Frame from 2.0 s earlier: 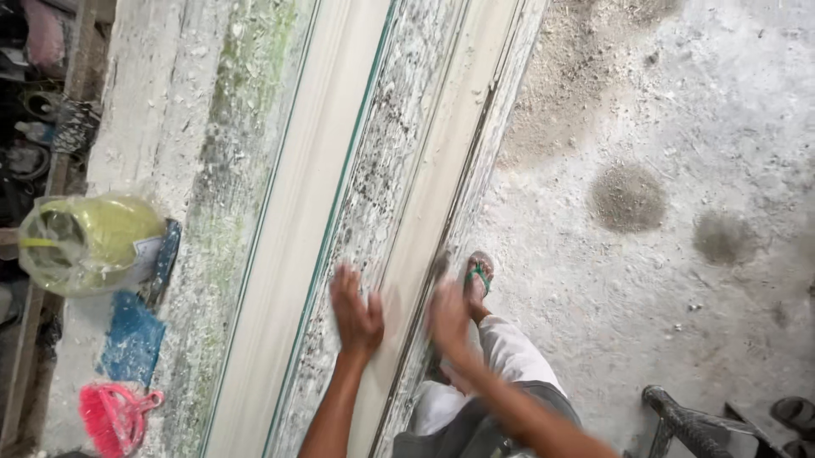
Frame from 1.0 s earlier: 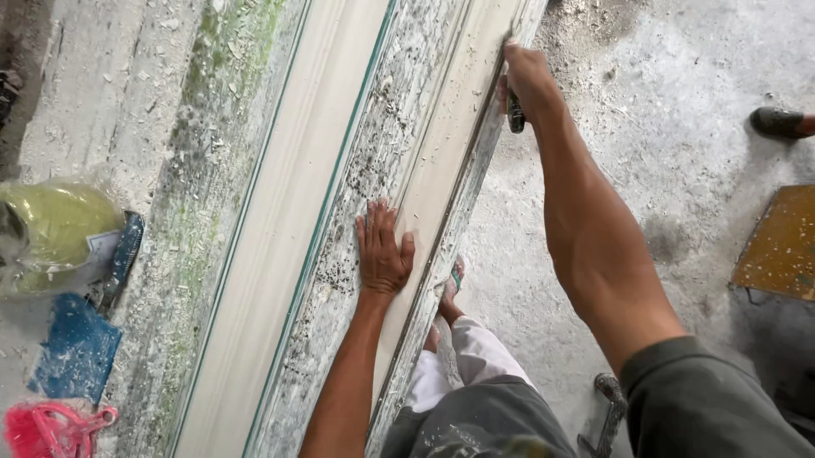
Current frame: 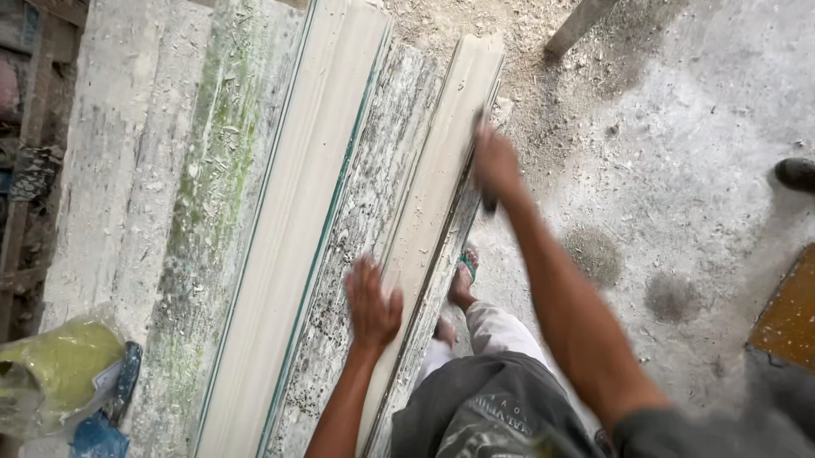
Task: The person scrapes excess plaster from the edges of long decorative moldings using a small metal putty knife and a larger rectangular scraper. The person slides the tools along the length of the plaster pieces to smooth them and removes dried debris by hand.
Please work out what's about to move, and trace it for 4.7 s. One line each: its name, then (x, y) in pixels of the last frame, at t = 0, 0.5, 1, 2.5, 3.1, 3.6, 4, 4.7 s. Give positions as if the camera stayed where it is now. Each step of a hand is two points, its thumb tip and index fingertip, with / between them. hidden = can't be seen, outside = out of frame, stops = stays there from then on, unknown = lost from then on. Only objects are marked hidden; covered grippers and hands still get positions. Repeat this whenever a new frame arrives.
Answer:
metal putty knife with black and yellow handle: (486, 165) (499, 122) (505, 111) (491, 116) (480, 223) (498, 148) (505, 143) (532, 74)
left hand: (398, 291)/(380, 264) (421, 258)/(407, 228) (420, 256)/(406, 226) (418, 258)/(402, 229) (417, 254)/(401, 226) (419, 253)/(402, 225) (418, 253)/(400, 227) (503, 92)/(443, 56)
right hand: (479, 142)/(468, 158) (491, 98)/(481, 126) (498, 82)/(489, 108) (492, 115)/(470, 133) (481, 200)/(473, 203) (477, 143)/(482, 120) (489, 128)/(495, 114) (529, 64)/(515, 75)

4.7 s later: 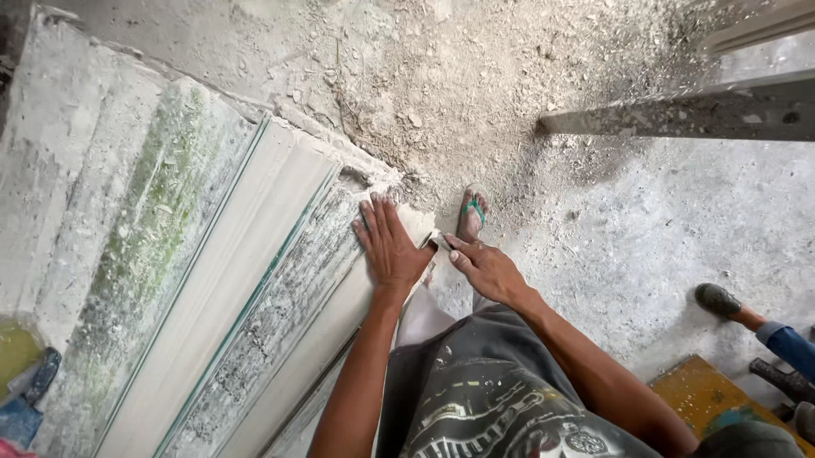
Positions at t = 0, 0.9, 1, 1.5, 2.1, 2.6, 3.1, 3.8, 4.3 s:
metal putty knife with black and yellow handle: (456, 254) (453, 257) (450, 252) (455, 250) (447, 234) (445, 231) (435, 217) (456, 251) (449, 219)
left hand: (434, 245)/(385, 201) (431, 238)/(392, 199) (431, 238)/(392, 199) (430, 240)/(393, 201) (433, 241)/(393, 202) (437, 241)/(394, 204) (436, 233)/(394, 202) (431, 238)/(391, 203) (343, 309)/(296, 317)
right hand: (451, 254)/(447, 239) (443, 251)/(444, 236) (441, 247)/(444, 234) (447, 246)/(447, 237) (438, 232)/(441, 231) (424, 218)/(435, 226) (423, 218)/(426, 218) (446, 246)/(449, 246) (435, 229)/(425, 216)

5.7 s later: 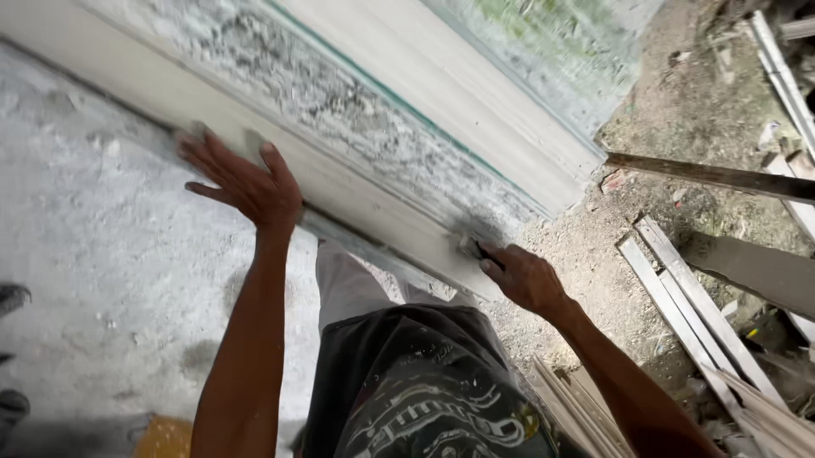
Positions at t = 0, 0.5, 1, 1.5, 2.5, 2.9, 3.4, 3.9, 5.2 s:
metal putty knife with black and yellow handle: (494, 261) (480, 255) (376, 196) (503, 260) (457, 238) (233, 100) (300, 141) (380, 201) outside
left hand: (269, 147)/(213, 134) (256, 143)/(197, 136) (261, 142)/(201, 137) (259, 148)/(203, 138) (258, 147)/(206, 136) (252, 150)/(204, 137) (249, 156)/(204, 140) (6, 8)/outside outside
right hand: (484, 270)/(485, 253) (463, 258)/(459, 233) (355, 193)/(362, 180) (478, 243)/(486, 263) (440, 233)/(445, 216) (210, 103)/(259, 113) (260, 140)/(300, 140) (355, 185)/(380, 198) outside

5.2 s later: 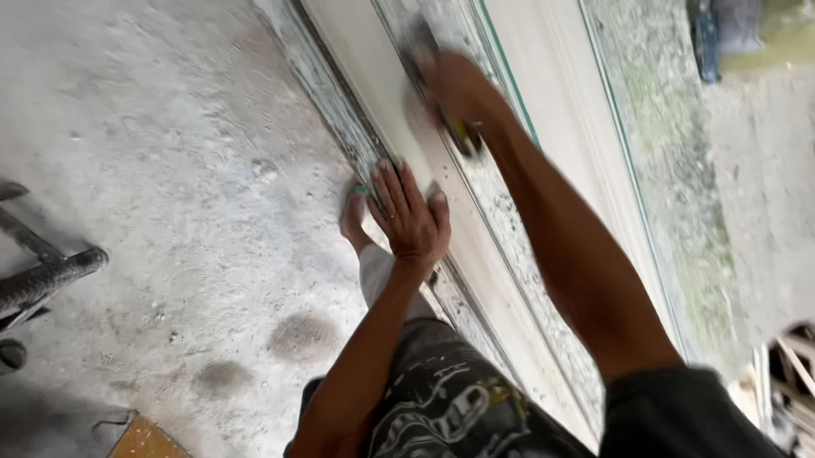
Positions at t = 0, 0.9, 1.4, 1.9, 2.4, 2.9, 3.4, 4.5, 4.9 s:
metal putty knife with black and yellow handle: (444, 94) (431, 74) (384, 4) (490, 213) (441, 126) (390, 38) outside outside outside
left hand: (442, 204)/(403, 175) outside outside outside outside outside outside outside outside
right hand: (428, 85)/(437, 108) (407, 54)/(418, 76) outside/(377, 22) (470, 197)/(476, 185) unknown

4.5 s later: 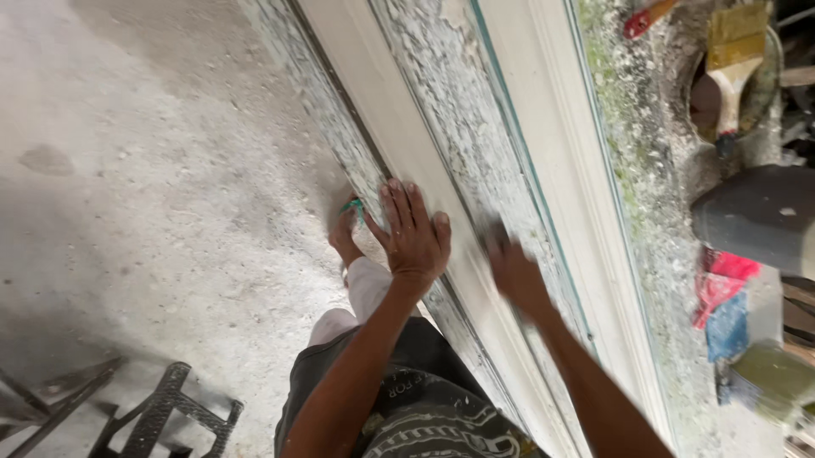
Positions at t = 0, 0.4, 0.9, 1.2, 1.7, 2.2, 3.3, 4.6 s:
metal putty knife with black and yellow handle: (504, 261) (449, 140) (421, 100) (452, 178) outside outside outside (518, 162)
left hand: (440, 214)/(410, 185) (367, 84)/(320, 41) outside outside outside outside outside outside
right hand: (490, 234)/(496, 243) (439, 135)/(430, 100) (413, 88)/(412, 74) (438, 159)/(438, 140) outside outside outside (505, 160)/(505, 142)

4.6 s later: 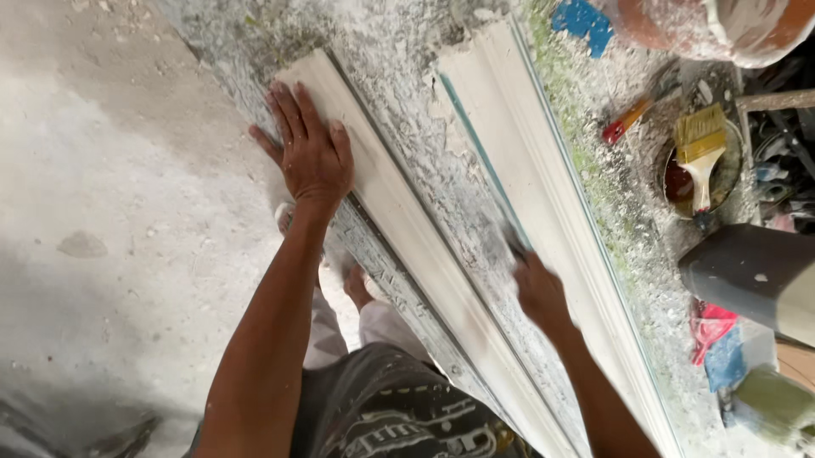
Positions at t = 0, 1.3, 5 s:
metal putty knife with black and yellow handle: (525, 261) (504, 249) (563, 390)
left hand: (334, 126)/(294, 91) (332, 126)/(294, 91) (633, 365)/(655, 344)
right hand: (513, 261)/(511, 242) (493, 249)/(496, 226) (596, 405)/(588, 402)

